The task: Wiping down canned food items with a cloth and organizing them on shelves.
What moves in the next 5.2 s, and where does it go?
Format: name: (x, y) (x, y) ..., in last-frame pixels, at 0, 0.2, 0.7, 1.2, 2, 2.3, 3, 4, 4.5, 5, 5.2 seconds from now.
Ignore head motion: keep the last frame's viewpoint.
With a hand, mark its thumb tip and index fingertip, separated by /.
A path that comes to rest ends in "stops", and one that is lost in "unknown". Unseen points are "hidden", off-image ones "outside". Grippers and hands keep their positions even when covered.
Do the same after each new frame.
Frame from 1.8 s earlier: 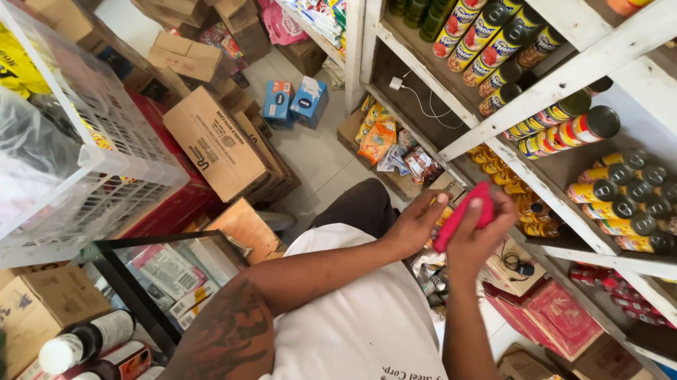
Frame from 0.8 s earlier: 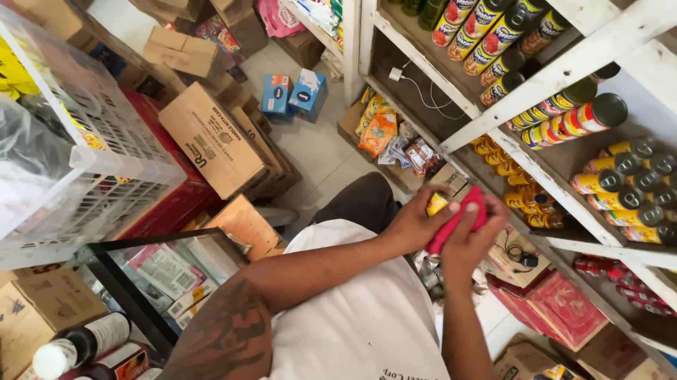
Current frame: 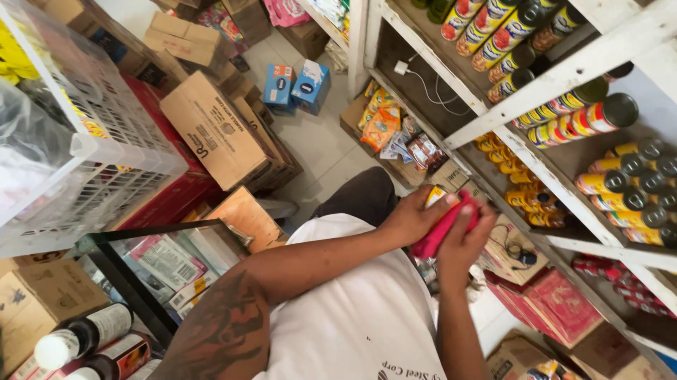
red cloth: (446, 225) (470, 209) (471, 215) (469, 218) (455, 257) (453, 264) (454, 257) (462, 250) (452, 262) (461, 252) (455, 260)
small yellow can: (436, 198) (442, 212) (449, 219) (444, 221) (440, 233) (440, 233) (441, 228) (439, 222) (443, 224) (444, 228) (440, 233)
left hand: (455, 201)/(446, 204) (457, 227)/(446, 203) (463, 230)/(460, 186) (458, 245)/(452, 223) (436, 249)/(446, 230) (435, 249)/(454, 226) (438, 244)/(451, 222) (445, 237)/(462, 212) (443, 237)/(460, 215) (440, 244)/(459, 225) (436, 247)/(459, 221)
right hand: (465, 206)/(471, 201) (487, 192)/(487, 187) (496, 196)/(481, 191) (480, 202)/(480, 197) (457, 231)/(459, 225) (454, 240)/(454, 231) (453, 230)/(459, 224) (455, 237)/(459, 225) (442, 238)/(450, 232) (463, 232)/(472, 227) (452, 239)/(459, 235)

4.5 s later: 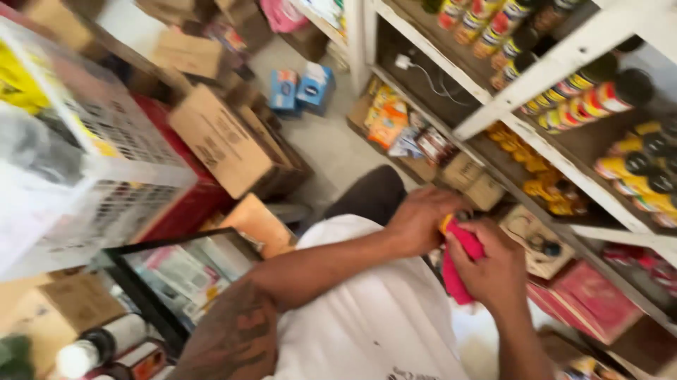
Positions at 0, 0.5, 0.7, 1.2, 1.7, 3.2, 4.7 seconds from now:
red cloth: (459, 262) (469, 250) (463, 259) (485, 230) (485, 227) (452, 240) (440, 238)
small yellow can: (450, 223) (450, 227) (446, 232) (457, 209) (462, 213) (449, 190) (434, 212)
left hand: (451, 236)/(467, 213) (447, 243)/(465, 223) (443, 247)/(465, 220) (465, 212)/(469, 193) (475, 226)/(478, 206) (455, 190)/(454, 186) (431, 207)/(434, 209)
right hand: (448, 237)/(456, 231) (470, 230)/(480, 224) (459, 238)/(466, 233) (511, 217)/(519, 210) (511, 220)/(508, 212) (463, 224)/(474, 220) (469, 208)/(469, 195)

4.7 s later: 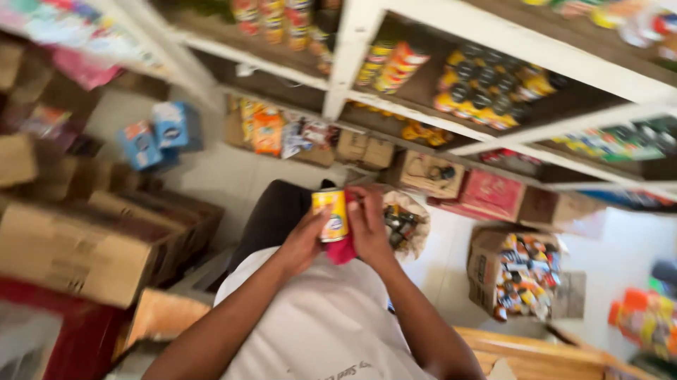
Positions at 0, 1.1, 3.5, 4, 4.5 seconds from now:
red cloth: (343, 241) (319, 234) hidden hidden (237, 220)
small yellow can: (330, 214) hidden (492, 129) (498, 129) (492, 140)
right hand: (353, 200)/(349, 185) (509, 143)/(521, 128) (482, 142)/(482, 141) (488, 143)/(490, 139) (348, 241)/(351, 243)

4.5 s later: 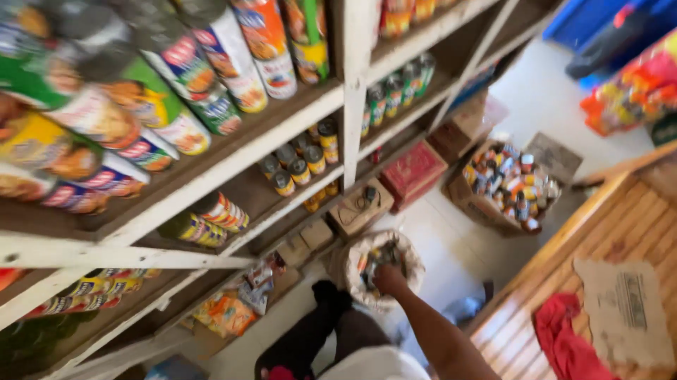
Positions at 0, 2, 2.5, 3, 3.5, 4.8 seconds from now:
red cloth: (279, 374) hidden (307, 314) (327, 298) (329, 291) (304, 368)
small yellow can: hidden (372, 243) (326, 290) (315, 320) (295, 335) (296, 363)
right hand: (372, 279)/(376, 276) (382, 244)/(374, 244) (335, 310)/(328, 287) (336, 303)/(325, 275) (336, 289)/(329, 283) (300, 365)/(284, 365)

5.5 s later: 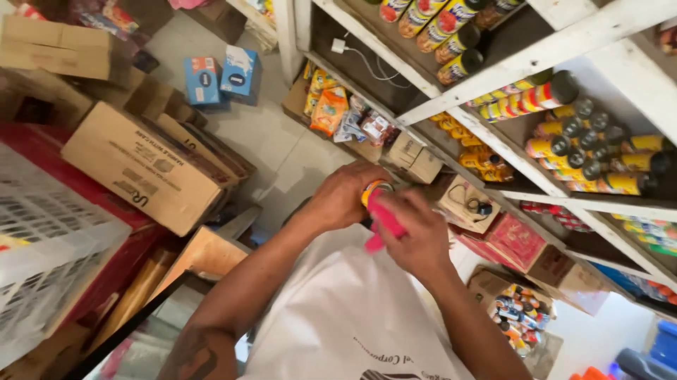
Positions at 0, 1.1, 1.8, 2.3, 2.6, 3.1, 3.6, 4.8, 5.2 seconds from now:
red cloth: (383, 218) (385, 206) (366, 228) (380, 220) (372, 219) (377, 228) (384, 221) (390, 227) (396, 239)
small yellow can: (374, 194) (363, 195) (356, 206) (359, 211) (353, 206) (364, 206) (369, 209) (378, 202) (381, 205)
left hand: (374, 213)/(386, 186) (365, 217)/(378, 186) (354, 230)/(368, 199) (354, 238)/(369, 206) (350, 235)/(365, 204) (368, 242)/(381, 204) (368, 239)/(384, 204) (371, 218)/(387, 192) (376, 227)/(386, 204)
right hand: (378, 214)/(379, 197) (375, 209)/(373, 192) (362, 229)/(355, 210) (371, 228)/(366, 208) (366, 224)/(358, 211) (367, 220)/(371, 208) (374, 217)/(376, 207) (383, 222)/(384, 211) (394, 234)/(391, 215)

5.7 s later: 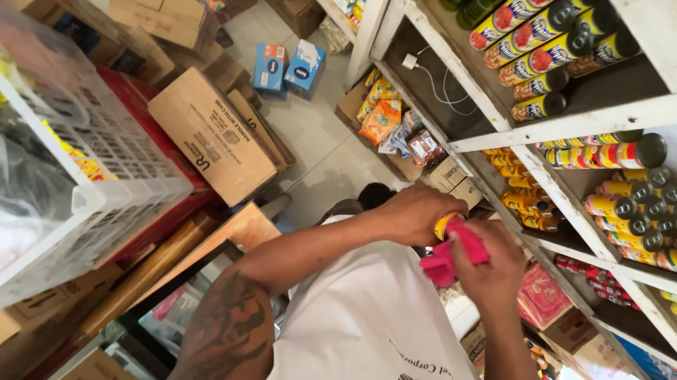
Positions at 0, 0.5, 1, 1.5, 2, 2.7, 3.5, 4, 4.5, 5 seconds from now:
right hand: (453, 238)/(461, 225) (454, 239)/(457, 225) (455, 239)/(461, 224) (458, 237)/(462, 221) (458, 238)/(464, 224) (452, 246)/(463, 229) (465, 247)/(469, 223) (454, 250)/(458, 231) (458, 251)/(459, 229) (466, 248)/(464, 228)

